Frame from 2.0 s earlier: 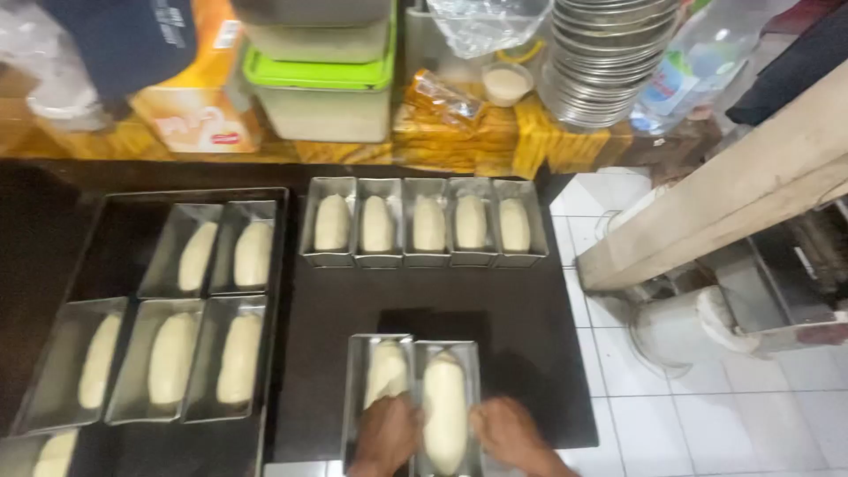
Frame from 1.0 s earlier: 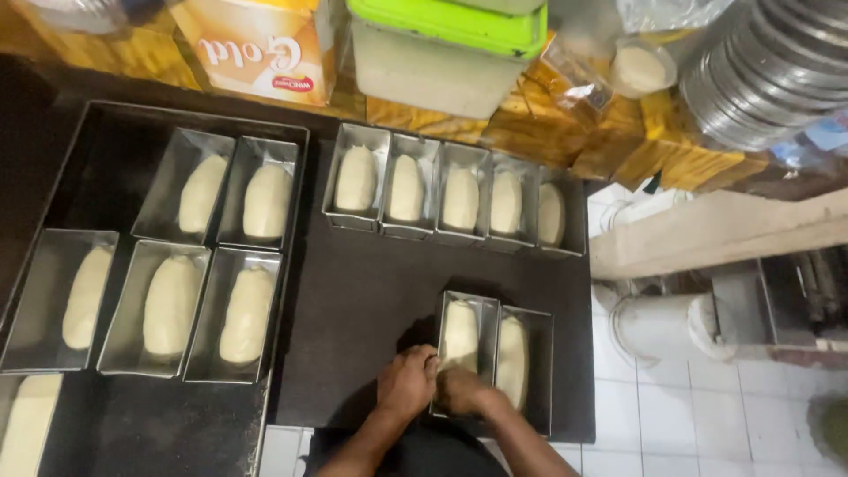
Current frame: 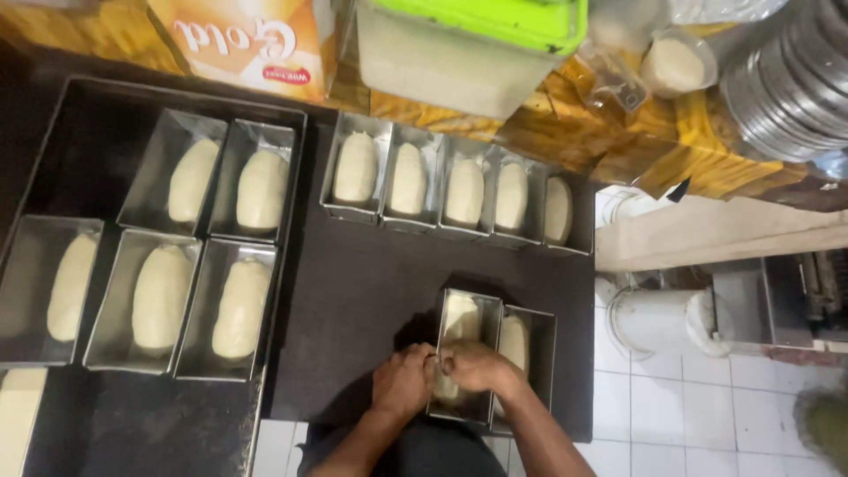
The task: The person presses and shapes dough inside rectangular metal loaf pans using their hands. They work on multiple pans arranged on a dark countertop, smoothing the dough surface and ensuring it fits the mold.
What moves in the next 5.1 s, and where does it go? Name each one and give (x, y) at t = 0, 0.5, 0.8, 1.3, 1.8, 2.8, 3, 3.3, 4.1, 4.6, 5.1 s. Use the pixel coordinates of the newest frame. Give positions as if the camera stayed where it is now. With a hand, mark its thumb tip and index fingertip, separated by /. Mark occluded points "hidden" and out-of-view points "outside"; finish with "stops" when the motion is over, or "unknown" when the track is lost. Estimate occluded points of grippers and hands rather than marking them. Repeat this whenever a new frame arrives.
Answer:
right hand: (447, 363)/(453, 378) (440, 349)/(445, 352) (449, 330)/(440, 325) (441, 368)/(452, 381) (443, 355)/(444, 365) (433, 404)/(457, 404) (435, 393)/(436, 381) (455, 330)/(449, 337) (465, 394)/(467, 400) (438, 355)/(437, 365) (449, 318)/(447, 325)

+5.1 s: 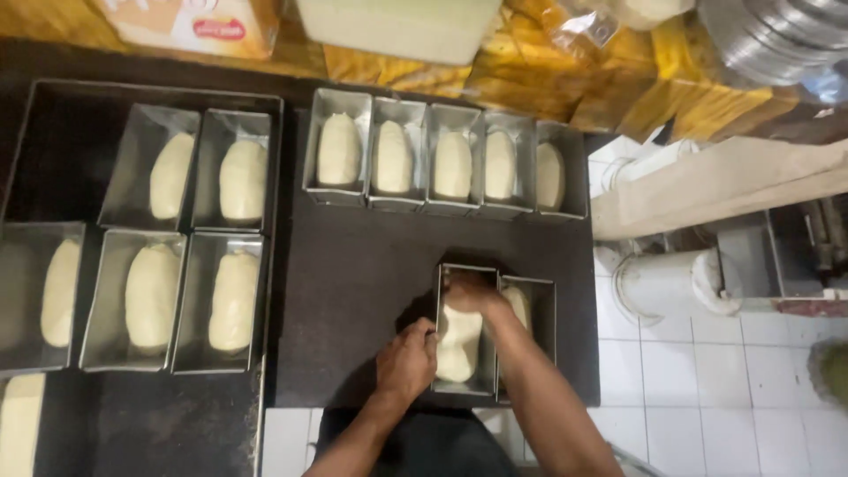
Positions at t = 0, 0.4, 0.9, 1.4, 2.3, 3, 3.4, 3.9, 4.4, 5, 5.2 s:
left hand: (434, 337)/(433, 335) (432, 342)/(432, 335) (433, 339)/(432, 337) (433, 341)/(431, 336) (435, 340)/(433, 335) (436, 339)/(434, 338) (434, 340)/(431, 331) (507, 372)/(507, 332) stops
right hand: (445, 295)/(444, 302) (455, 374)/(445, 377) (444, 303)/(442, 303) (468, 358)/(476, 364) (445, 301)/(443, 310) (441, 335)/(455, 341) (462, 302)/(469, 308) (493, 364)/(491, 364) (493, 306)/(485, 308) (499, 337)/(503, 352) (493, 320)/(492, 318)

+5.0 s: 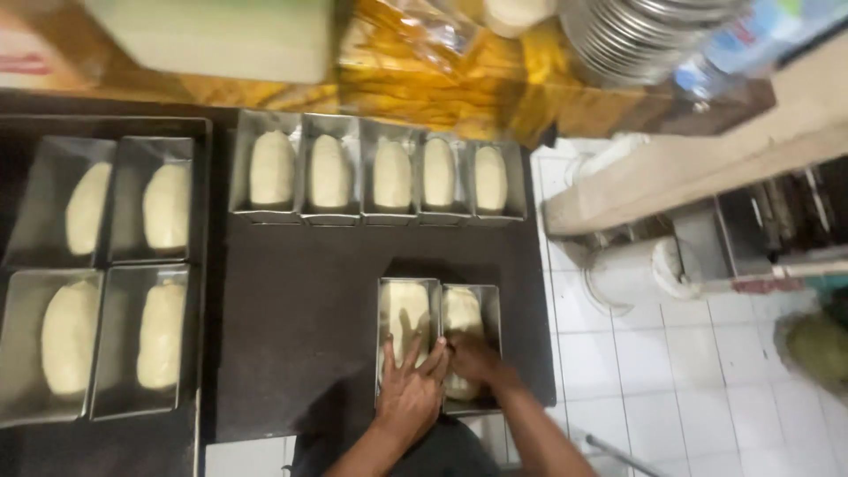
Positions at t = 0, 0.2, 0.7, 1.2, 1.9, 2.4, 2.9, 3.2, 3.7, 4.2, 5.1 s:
right hand: (442, 347)/(447, 361) (436, 330)/(436, 327) (450, 348)/(455, 347) (442, 387)/(446, 394) (442, 334)/(449, 334) (470, 392)/(479, 379) (435, 359)/(428, 370) (449, 328)/(443, 338) (474, 367)/(470, 366) (443, 356)/(444, 364) (488, 393)/(493, 384)

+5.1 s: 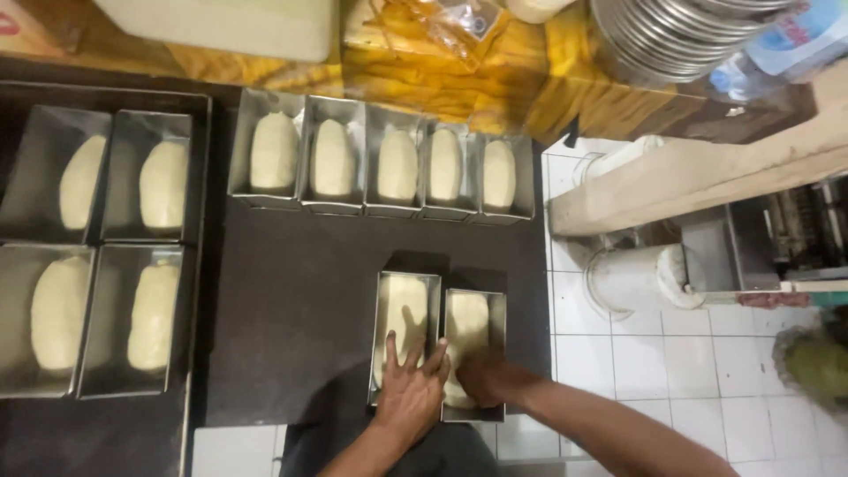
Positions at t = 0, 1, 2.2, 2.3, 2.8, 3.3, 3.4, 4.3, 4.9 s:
metal loaf pan with dough: (405, 339) (405, 339) (408, 343) (402, 341) (417, 351) (436, 346) stops
metal loaf pan with dough: (473, 355) (473, 353) (479, 360) (469, 356) (360, 307) (365, 333) stops
left hand: (439, 387)/(448, 358) (438, 385)/(447, 354) (448, 353)/(446, 352) (431, 344)/(433, 342) (375, 328)/(378, 332) (401, 360)/(396, 352) (401, 361)/(395, 354) (400, 364)/(391, 353) (399, 362)/(396, 360)
right hand: (483, 399)/(489, 389) (451, 365)/(448, 371) (514, 315)/(508, 312) (530, 342)/(523, 347) (459, 355)/(459, 370) (416, 319)/(412, 324) (412, 328)/(416, 331) (411, 311)/(407, 319) (413, 366)/(419, 373)

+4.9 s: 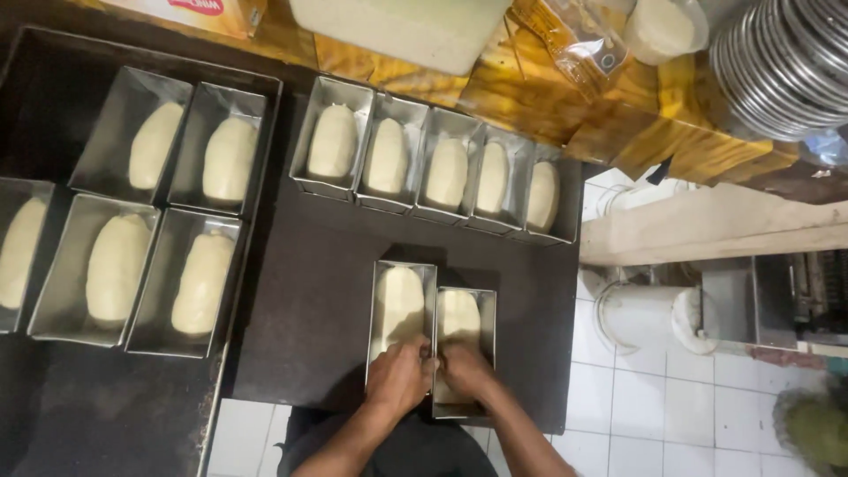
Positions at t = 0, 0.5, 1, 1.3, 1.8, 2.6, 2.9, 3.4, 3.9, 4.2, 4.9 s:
left hand: (432, 360)/(428, 358) (432, 361)/(424, 353) (430, 362)/(427, 350) (432, 362)/(426, 351) (384, 348)/(378, 330) (355, 335)/(361, 331) (355, 330)/(359, 325) (356, 330)/(358, 325) (355, 333)/(359, 328) (360, 334)/(362, 331) (354, 337)/(362, 322)
right hand: (439, 367)/(445, 374) (442, 314)/(436, 316) (444, 395)/(440, 399) (454, 333)/(441, 333) (433, 299)/(424, 297) (386, 381)/(398, 383) (381, 326)/(376, 323) (388, 294)/(382, 303) (381, 343)/(391, 353) (390, 310)/(387, 302) (402, 358)/(410, 362)

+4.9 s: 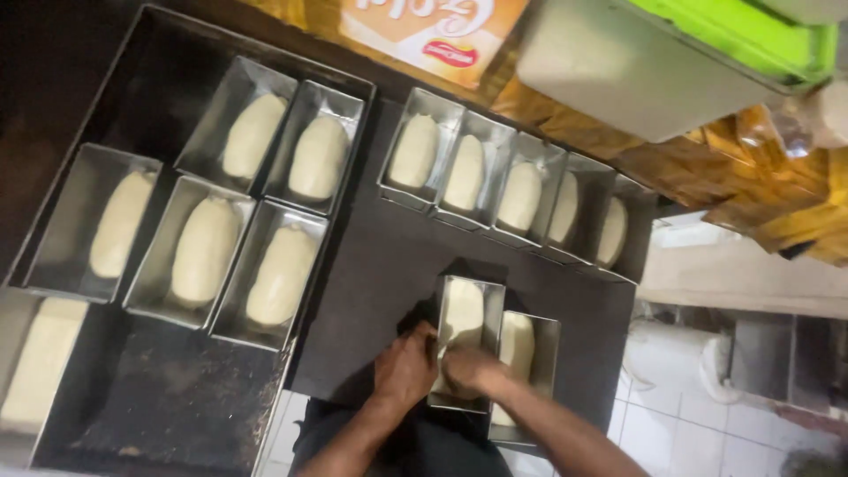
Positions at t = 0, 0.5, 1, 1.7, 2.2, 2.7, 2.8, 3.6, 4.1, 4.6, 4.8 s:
left hand: (429, 352)/(435, 337) (431, 344)/(431, 342) (428, 346)/(432, 337) (434, 346)/(435, 338) (433, 353)/(433, 339) (433, 345)/(432, 339) (435, 345)/(431, 338) (432, 348)/(431, 341) (431, 345)/(433, 344) (448, 354)/(442, 329) (489, 395)/(507, 370)
right hand: (455, 374)/(462, 379) (439, 357)/(439, 365) (446, 300)/(445, 310) (463, 378)/(470, 380) (443, 336)/(447, 340) (451, 305)/(443, 292) (452, 312)/(447, 306) (464, 313)/(463, 318) (471, 311)/(469, 303) (490, 333)/(478, 301) (514, 351)/(509, 320)

